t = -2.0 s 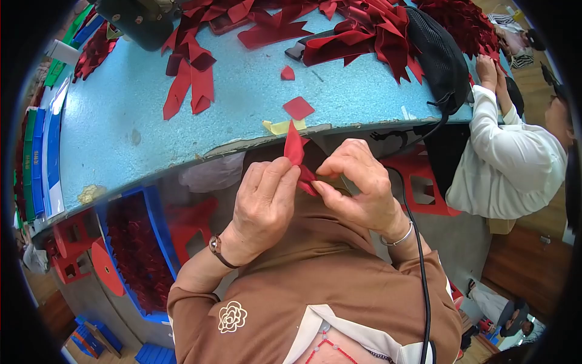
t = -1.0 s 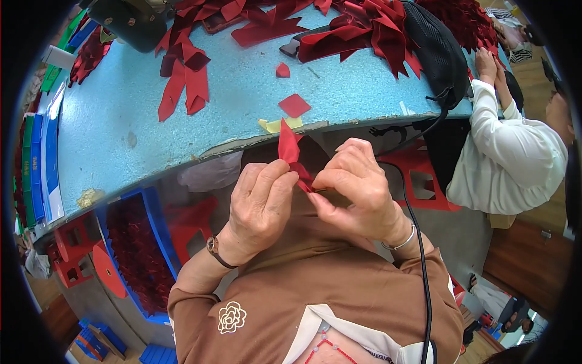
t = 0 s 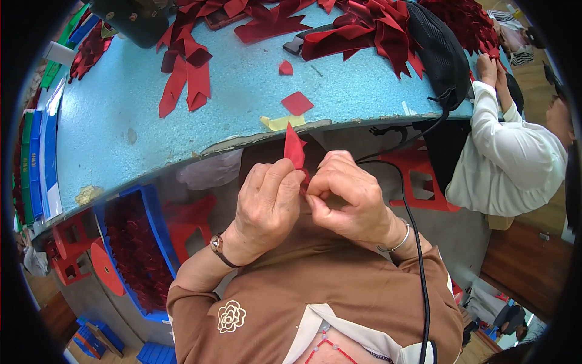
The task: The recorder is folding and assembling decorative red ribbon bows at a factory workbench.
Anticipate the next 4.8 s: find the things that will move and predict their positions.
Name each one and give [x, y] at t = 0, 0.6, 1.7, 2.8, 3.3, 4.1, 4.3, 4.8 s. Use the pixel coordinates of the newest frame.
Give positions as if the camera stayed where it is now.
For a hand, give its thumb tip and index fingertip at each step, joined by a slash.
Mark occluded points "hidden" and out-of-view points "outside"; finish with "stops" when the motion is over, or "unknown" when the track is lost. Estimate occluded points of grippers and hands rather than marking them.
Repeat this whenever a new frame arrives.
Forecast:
dark red ribbon bow: [296, 155] [295, 151] [315, 194] [318, 181] [333, 171] [334, 169] [337, 172] [309, 177]
left hand: [285, 180]/[299, 171] [287, 183]/[290, 170] [310, 200]/[309, 187] [324, 185]/[324, 184] [335, 177]/[331, 177] [336, 172]/[336, 161] [339, 174]/[341, 160] [310, 174]/[313, 160]
right hand: [316, 193]/[319, 192] [298, 195]/[299, 196] [315, 197]/[320, 180] [317, 149]/[316, 151] [332, 158]/[328, 149] [355, 148]/[349, 139] [356, 136]/[345, 138] [326, 149]/[318, 143]

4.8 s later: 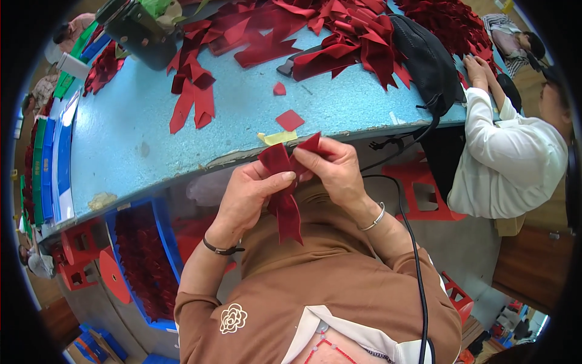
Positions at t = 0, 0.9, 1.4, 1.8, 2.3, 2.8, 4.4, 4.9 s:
dark red ribbon bow: [287, 175] [271, 181] [285, 184] [260, 170] [240, 173] [233, 176] [254, 178] [256, 180]
left hand: [287, 172]/[291, 161] [270, 180]/[273, 172] [286, 186]/[288, 171] [260, 167]/[261, 161] [237, 168]/[241, 158] [229, 168]/[234, 164] [253, 171]/[251, 166] [255, 174]/[253, 168]
right hand: [299, 152]/[295, 148] [290, 136]/[286, 144] [289, 151]/[286, 145] [293, 154]/[288, 154] [281, 165]/[278, 172] [269, 202]/[273, 202] [266, 195]/[263, 200] [261, 195]/[258, 201]

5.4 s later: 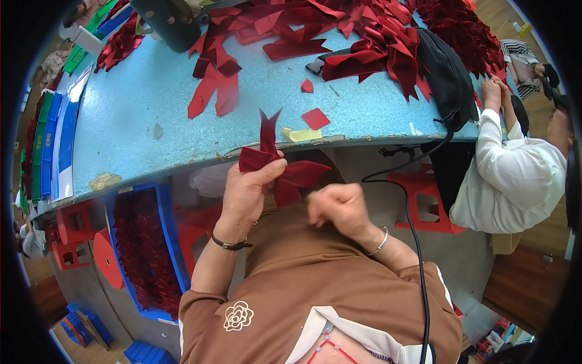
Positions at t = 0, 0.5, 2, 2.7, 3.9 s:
dark red ribbon bow: [279, 167] [301, 185] [196, 245] [223, 220] [250, 186]
left hand: [279, 158]/[276, 150] [300, 174]/[304, 167] [189, 245]/[200, 236] [212, 218]/[221, 211] [230, 195]/[231, 186]
right hand: [314, 197]/[314, 210] [301, 158]/[297, 156] [216, 231]/[220, 233] [240, 212]/[241, 217] [268, 202]/[260, 192]

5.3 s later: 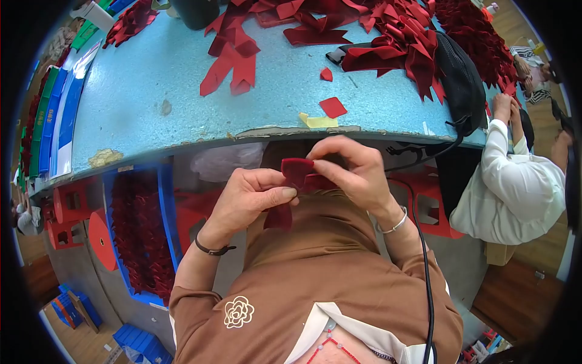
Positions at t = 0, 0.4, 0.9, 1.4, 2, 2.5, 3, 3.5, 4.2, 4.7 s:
dark red ribbon bow: [296, 182] [302, 185] [305, 182] [307, 183] [308, 183] [300, 181] [303, 185] [316, 182] [306, 177] [307, 177]
left hand: [290, 188]/[295, 185] [299, 184]/[305, 183] [301, 180]/[305, 186] [301, 181]/[306, 188] [303, 181]/[308, 186] [284, 184]/[297, 172] [300, 184]/[300, 186] [313, 186]/[318, 178] [303, 183]/[308, 175] [300, 170]/[307, 168]
right hand: [321, 164]/[318, 154] [313, 171]/[309, 160] [321, 165]/[317, 156] [323, 168]/[316, 160] [324, 169]/[316, 162] [317, 160]/[313, 155] [309, 165]/[304, 165] [321, 160]/[316, 168] [313, 154]/[308, 165] [335, 153]/[324, 150]

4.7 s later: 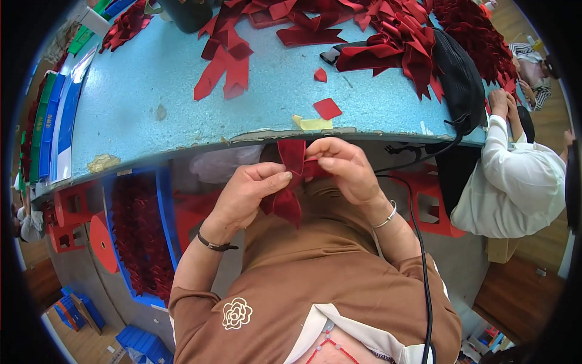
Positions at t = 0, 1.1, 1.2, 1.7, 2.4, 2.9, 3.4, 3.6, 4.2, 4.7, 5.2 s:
dark red ribbon bow: [292, 179] [288, 166] [285, 164] [269, 157] [273, 182] [283, 190] [274, 173] [282, 174] [261, 184] [233, 191] [216, 178]
left hand: [285, 173]/[293, 170] [281, 152]/[290, 152] [278, 151]/[287, 153] [262, 149]/[268, 144] [273, 176]/[277, 174] [290, 189]/[285, 190] [280, 166]/[277, 168] [280, 163]/[287, 156] [259, 171]/[267, 166] [229, 175]/[235, 170] [204, 162]/[211, 159]
right hand: [320, 153]/[309, 151] [303, 185]/[301, 190] [303, 187]/[301, 193] [309, 172]/[305, 170] [300, 156]/[306, 138] [287, 161]/[297, 156] [326, 122]/[323, 119] [325, 150]/[324, 122] [317, 140]/[314, 135] [245, 210]/[250, 208] [252, 216]/[251, 210]

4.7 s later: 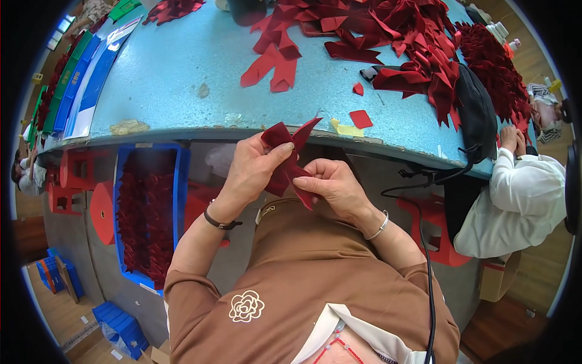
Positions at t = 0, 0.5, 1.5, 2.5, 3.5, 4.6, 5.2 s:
dark red ribbon bow: [290, 161] [275, 147] [277, 137] [133, 245] [137, 225] [141, 237] [141, 237]
left hand: [292, 145]/[295, 143] [269, 130]/[274, 130] [269, 122]/[271, 120] [130, 247]/[129, 239] [136, 238]/[140, 231] [138, 240]/[136, 243] [138, 240]/[135, 241]
right hand: [298, 180]/[300, 181] [301, 188]/[298, 184] [309, 169]/[305, 178] [231, 211]/[234, 217] [217, 217]/[220, 223] [221, 223]/[223, 228] [219, 223]/[223, 228]

